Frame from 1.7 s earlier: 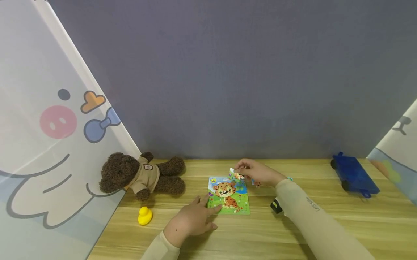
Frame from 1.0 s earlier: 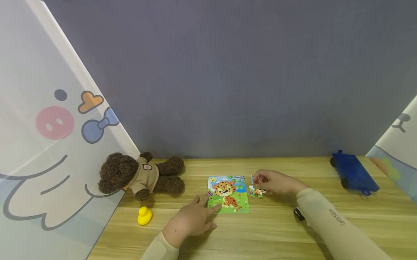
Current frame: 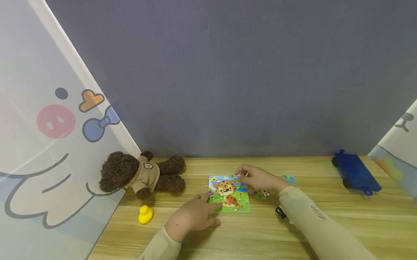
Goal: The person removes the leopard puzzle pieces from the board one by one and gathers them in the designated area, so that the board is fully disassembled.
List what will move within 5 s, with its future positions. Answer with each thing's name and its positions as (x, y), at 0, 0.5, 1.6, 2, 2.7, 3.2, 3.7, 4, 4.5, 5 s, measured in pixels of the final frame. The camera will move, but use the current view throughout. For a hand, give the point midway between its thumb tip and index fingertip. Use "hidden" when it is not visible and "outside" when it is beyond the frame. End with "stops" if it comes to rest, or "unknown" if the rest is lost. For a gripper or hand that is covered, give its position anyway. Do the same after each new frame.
puzzle piece with leopard face: (229, 191) (229, 191) (229, 192) (228, 191) (229, 188) (247, 175) (277, 188) (278, 193) stops
right hand: (238, 179) (228, 183) (228, 192) (228, 190) (232, 186) (251, 172) (279, 181) (279, 188) (276, 185) (247, 183)

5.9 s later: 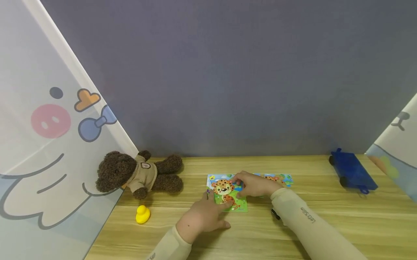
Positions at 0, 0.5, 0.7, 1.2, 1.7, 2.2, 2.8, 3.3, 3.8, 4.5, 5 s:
puzzle piece with blue pond and grass: (238, 189) (238, 189) (239, 189) (238, 189) (238, 189) (238, 188) (239, 185) (277, 182) (294, 194) stops
left hand: (233, 219) (233, 221) (233, 221) (233, 221) (234, 221) (234, 222) (234, 222) (234, 223) (235, 223) (235, 221) (224, 193)
right hand: (233, 195) (233, 195) (233, 195) (233, 194) (232, 195) (232, 194) (238, 183) (277, 178) (293, 193) (286, 186) (242, 184)

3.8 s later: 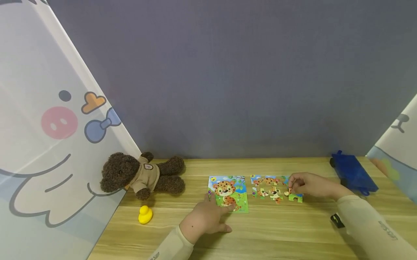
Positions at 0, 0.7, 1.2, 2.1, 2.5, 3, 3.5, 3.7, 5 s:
green grass corner puzzle piece: hidden hidden hidden (214, 204) (214, 204) (215, 201) (215, 200) (215, 198) (220, 196)
left hand: (235, 223) (236, 221) (225, 193) (210, 202) stops
right hand: (294, 194) (286, 187) (243, 185) (216, 202) (217, 204) (216, 203) (216, 202) (215, 198) (223, 190)

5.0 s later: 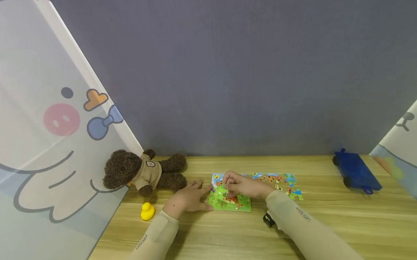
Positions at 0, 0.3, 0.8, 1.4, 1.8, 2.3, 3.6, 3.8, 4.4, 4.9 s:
green grass corner puzzle piece: (222, 194) (221, 193) (251, 195) (264, 206) stops
right hand: (225, 188) (225, 188) (254, 189) (264, 200) (262, 201) (253, 182) (228, 201) (229, 203) (228, 205) (226, 205)

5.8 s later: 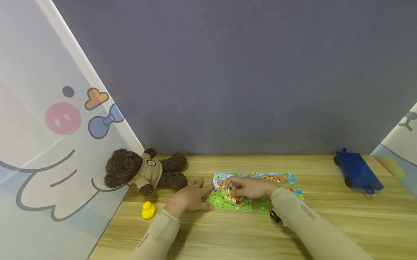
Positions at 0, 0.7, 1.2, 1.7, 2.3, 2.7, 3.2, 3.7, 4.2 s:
puzzle piece with leopard body: (233, 196) (240, 191) (273, 193) (283, 206) (282, 210) stops
right hand: (228, 196) (238, 189) (269, 189) (281, 204) (280, 204) (273, 192) (256, 184) (241, 194) (240, 199)

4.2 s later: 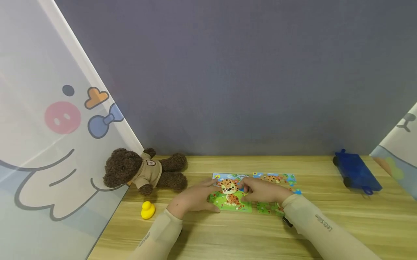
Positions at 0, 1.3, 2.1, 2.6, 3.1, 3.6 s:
green corner puzzle piece with leopard tail: (245, 205) (242, 199) (242, 198) (261, 189) (295, 197) (306, 211)
right hand: (240, 199) (242, 205) (241, 199) (265, 187) (298, 194) (310, 208)

